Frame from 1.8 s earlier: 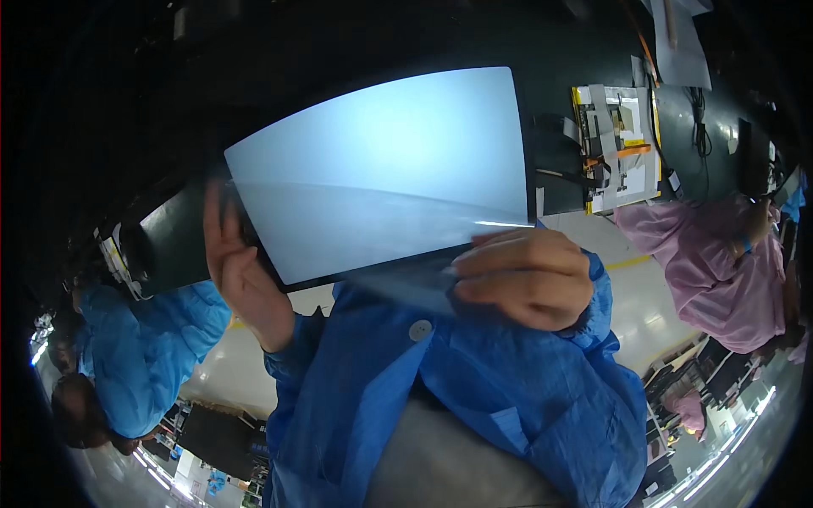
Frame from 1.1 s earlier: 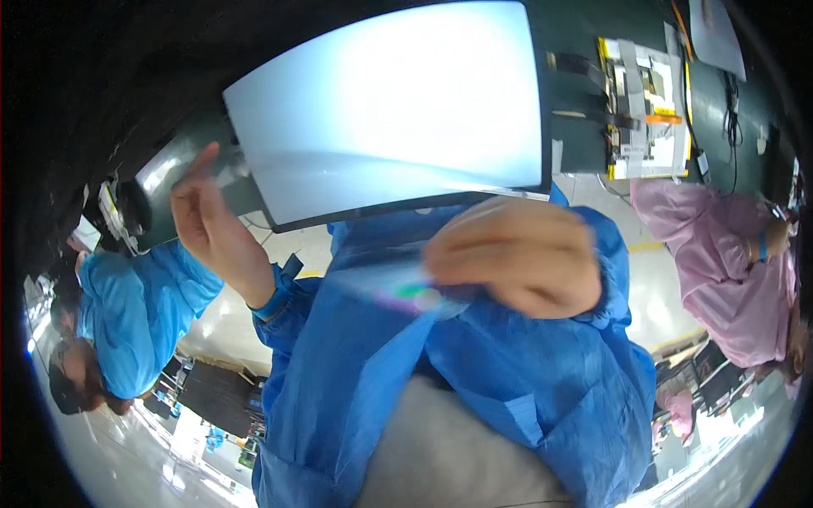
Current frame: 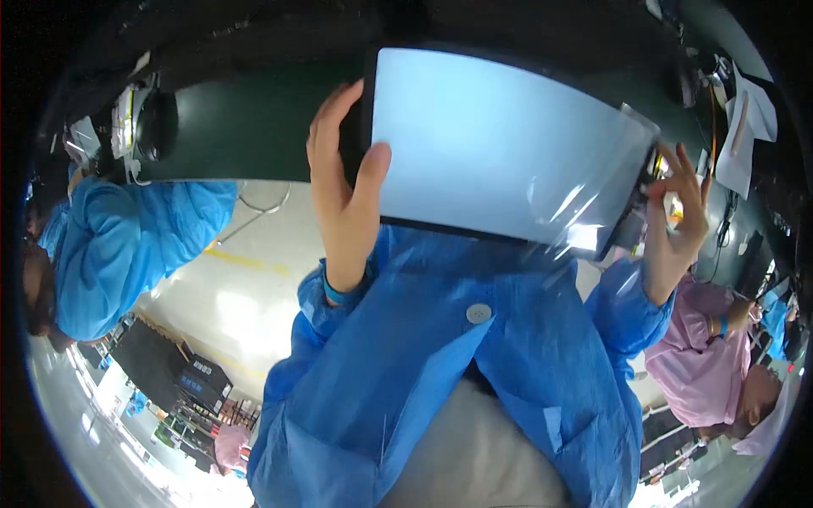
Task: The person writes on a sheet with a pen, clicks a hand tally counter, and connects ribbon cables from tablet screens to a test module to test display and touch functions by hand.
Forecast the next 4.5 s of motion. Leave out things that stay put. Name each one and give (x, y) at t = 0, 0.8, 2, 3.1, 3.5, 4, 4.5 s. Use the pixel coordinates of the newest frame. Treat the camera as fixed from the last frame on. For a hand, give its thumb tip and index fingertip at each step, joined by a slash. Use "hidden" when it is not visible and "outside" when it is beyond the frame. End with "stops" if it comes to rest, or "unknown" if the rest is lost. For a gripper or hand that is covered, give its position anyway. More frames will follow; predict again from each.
clear protective film: (591, 190) (511, 164) hidden hidden hidden hidden hidden
grey USB cable: hidden hidden (605, 241) (679, 216) (713, 279) (656, 259) (645, 234)
left hand: (383, 151)/(356, 90) (400, 147)/(417, 98) (502, 241)/(522, 207) (612, 217)/(671, 177) (511, 196)/(551, 110) (401, 244)/(429, 224) (437, 240)/(475, 222)
right hand: (659, 199)/(653, 200) (647, 204)/(649, 189) (619, 259)/(612, 240) (669, 234)/(665, 213) (752, 273)/(755, 250) (674, 245)/(683, 222) (651, 237)/(660, 230)

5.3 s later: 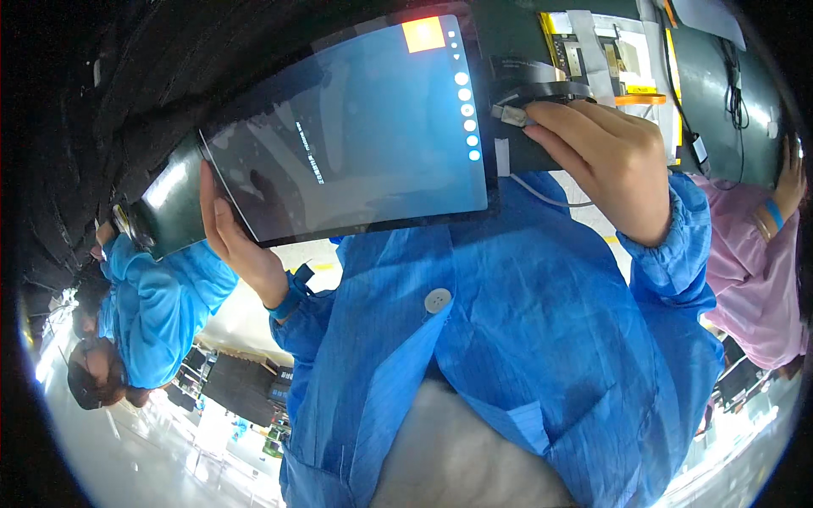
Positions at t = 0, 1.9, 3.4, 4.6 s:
tablet screen assembly: (356, 130) (335, 151) (335, 151) (336, 143)
grey USB cable: (540, 159) (570, 130) (508, 143) (524, 168)
left hand: (215, 200)/(206, 162) (239, 231)/(211, 208) (496, 121)/(475, 37) (472, 122)/(463, 23)

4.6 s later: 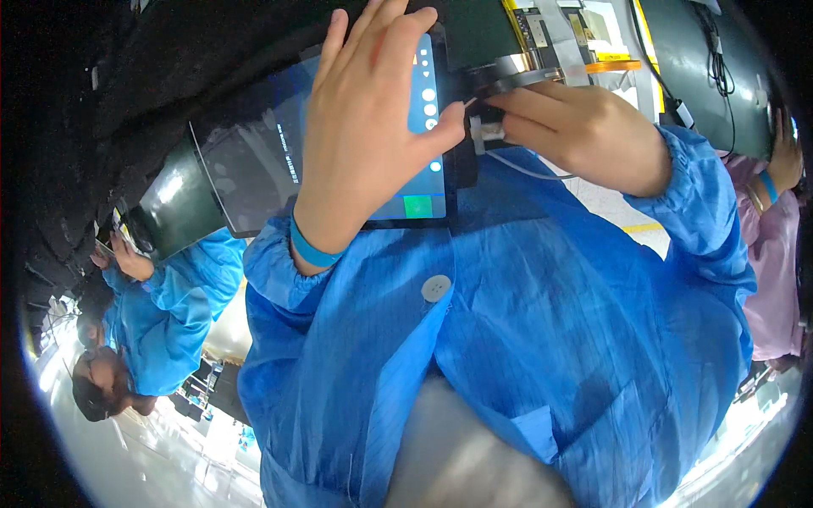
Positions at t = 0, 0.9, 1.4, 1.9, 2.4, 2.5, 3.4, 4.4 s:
tablet screen assembly: (318, 133) (327, 137) (338, 139) (324, 142) (324, 144) (325, 141) (338, 131) (338, 131)
grey USB cable: (511, 152) (484, 134) (487, 136) (487, 129) (482, 132) (483, 133) (627, 191) (455, 248)
black cable with silver USB plug: (682, 114) (682, 114) (682, 114) (682, 114) (682, 114) (682, 114) (682, 114) outside
left hand: (447, 104)/(429, 9) (209, 164)/(190, 132) (235, 174)/(194, 133) (441, 72)/(416, 29) (464, 137)/(423, 25) (459, 137)/(426, 27) (440, 209)/(374, 57) (340, 232)/(346, 219)
right hand: (529, 144)/(511, 125) (502, 149)/(515, 131) (516, 148)/(507, 131) (519, 142)/(512, 121) (520, 151)/(499, 126) (523, 150)/(499, 127) (644, 200)/(636, 204) outside

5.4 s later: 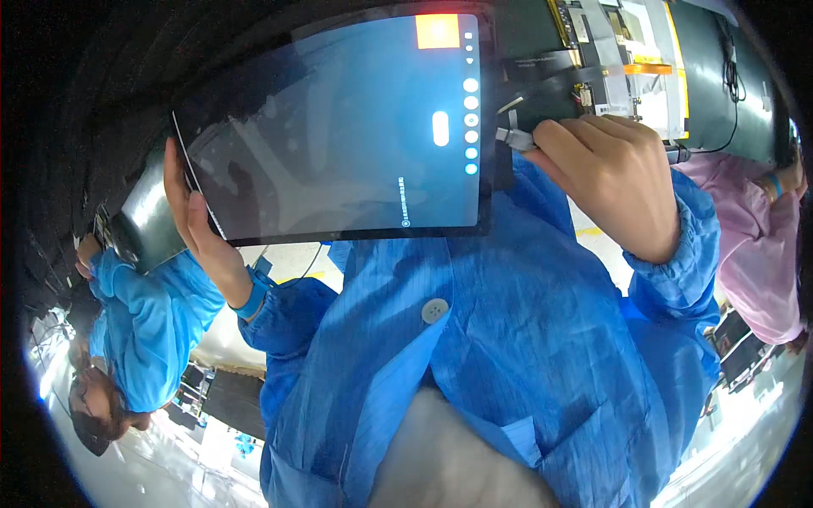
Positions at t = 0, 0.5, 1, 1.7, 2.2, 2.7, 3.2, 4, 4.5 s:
tablet screen assembly: (340, 130) (335, 128) (338, 131) (324, 134) (324, 134) (324, 134) (324, 134) (325, 134) (335, 125)
black cable with silver USB plug: (518, 140) (519, 126) (523, 124) (507, 143) (507, 143) (507, 143) (522, 133) (516, 132) (538, 146)
left hand: (191, 190)/(175, 141) (196, 195)/(180, 137) (224, 207)/(181, 132) (210, 258)/(164, 223) (210, 246)/(157, 214) (198, 222)/(142, 190) (488, 71)/outside (495, 102)/outside (254, 129)/(157, 81)
right hand: (535, 157)/(560, 149) (552, 139)/(557, 125) (542, 139)/(551, 120) unknown

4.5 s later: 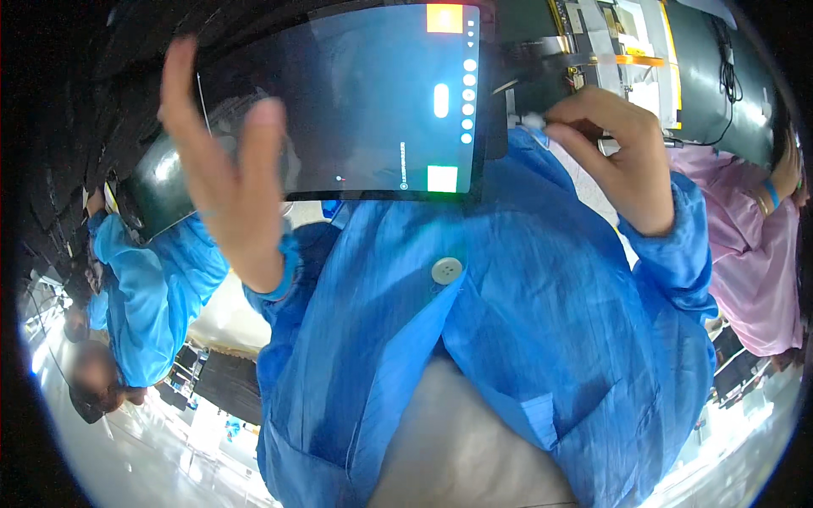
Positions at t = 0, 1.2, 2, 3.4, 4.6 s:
black cable with silver USB plug: (533, 123) (513, 120) (513, 120) (513, 120) (527, 118)
left hand: (275, 95)/(187, 48) (192, 188)/(165, 158) (224, 222)/(195, 200) (409, 204)/(444, 183) (486, 86)/outside

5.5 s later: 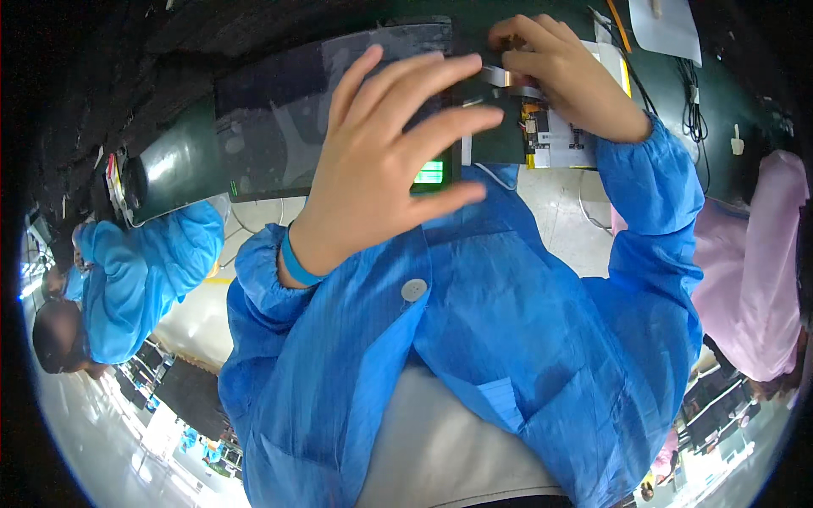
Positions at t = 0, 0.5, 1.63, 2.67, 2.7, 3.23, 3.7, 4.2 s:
black cable with silver USB plug: (614, 146) (678, 152) (678, 152) (678, 152) (678, 152) hidden hidden hidden
red pen: hidden hidden outside outside outside outside (506, 68) (500, 246)
left hand: (465, 181)/(489, 130) (553, 92)/(553, 87) (334, 194)/(325, 135) (267, 93)/(290, 48) (282, 89)/(306, 50) (228, 98)/(249, 51) (197, 157)/(184, 124) (192, 161)/(201, 112)
right hand: (546, 63)/(515, 70) (580, 135)/(563, 109) (480, 156)/(467, 116) (416, 156)/(359, 115) (405, 154)/(349, 110) outside (568, 20)/(543, 17) (449, 157)/(467, 180)

